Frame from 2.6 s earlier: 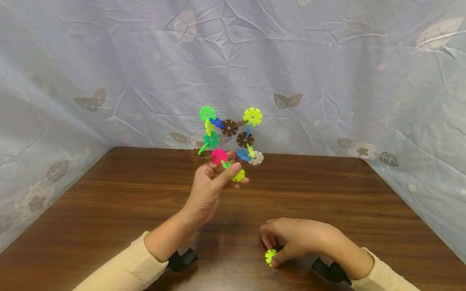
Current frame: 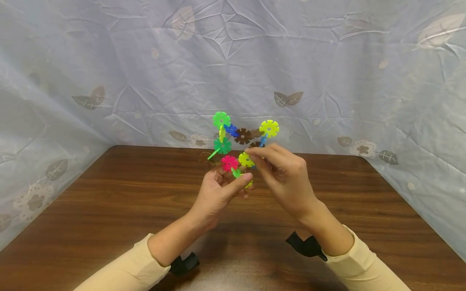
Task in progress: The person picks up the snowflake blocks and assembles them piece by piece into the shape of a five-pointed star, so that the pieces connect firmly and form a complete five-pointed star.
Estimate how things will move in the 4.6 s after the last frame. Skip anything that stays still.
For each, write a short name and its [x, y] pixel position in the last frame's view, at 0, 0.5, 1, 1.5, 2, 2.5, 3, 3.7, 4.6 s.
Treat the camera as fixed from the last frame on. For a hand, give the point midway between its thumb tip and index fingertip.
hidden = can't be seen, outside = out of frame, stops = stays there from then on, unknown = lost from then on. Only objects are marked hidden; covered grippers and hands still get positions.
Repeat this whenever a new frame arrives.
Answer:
multicolored snowflake block star assembly: [240, 150] [241, 151] [241, 151] [241, 150] [240, 148] [231, 143] stops
yellow snowflake block: [246, 159] [247, 160] [247, 161] [246, 161] [246, 159] [238, 152] [239, 152] [237, 150] [233, 155]
left hand: [249, 173] [249, 174] [248, 175] [248, 174] [247, 170] [239, 165] [239, 164] [235, 162] [229, 158]
right hand: [248, 156] [248, 157] [249, 158] [248, 158] [252, 156] [266, 142] [252, 151] [256, 155] [254, 158]

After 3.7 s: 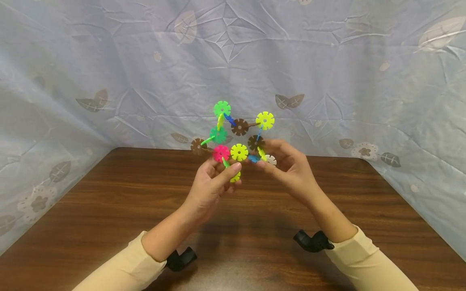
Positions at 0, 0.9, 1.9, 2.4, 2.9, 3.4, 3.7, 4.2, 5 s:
multicolored snowflake block star assembly: [236, 142] [234, 145] [232, 147] [234, 148] [235, 149] [235, 150] [237, 150] [236, 150] [244, 158]
yellow snowflake block: [239, 152] [235, 157] [236, 161] [239, 164] [240, 165] [241, 167] [243, 168] [242, 167] [248, 175]
left hand: [237, 164] [230, 160] [231, 162] [233, 164] [234, 165] [235, 166] [236, 167] [235, 165] [242, 174]
right hand: [258, 157] [256, 160] [255, 161] [254, 163] [253, 165] [254, 167] [253, 168] [252, 168] [276, 146]

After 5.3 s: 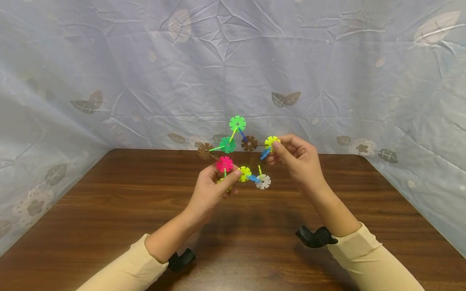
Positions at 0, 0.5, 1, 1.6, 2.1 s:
multicolored snowflake block star assembly: [240, 157] [242, 156] [243, 155] [248, 163] hidden
yellow snowflake block: [244, 174] [246, 173] [247, 172] [251, 180] hidden
left hand: [239, 172] [229, 159] [204, 146] [213, 155] unknown

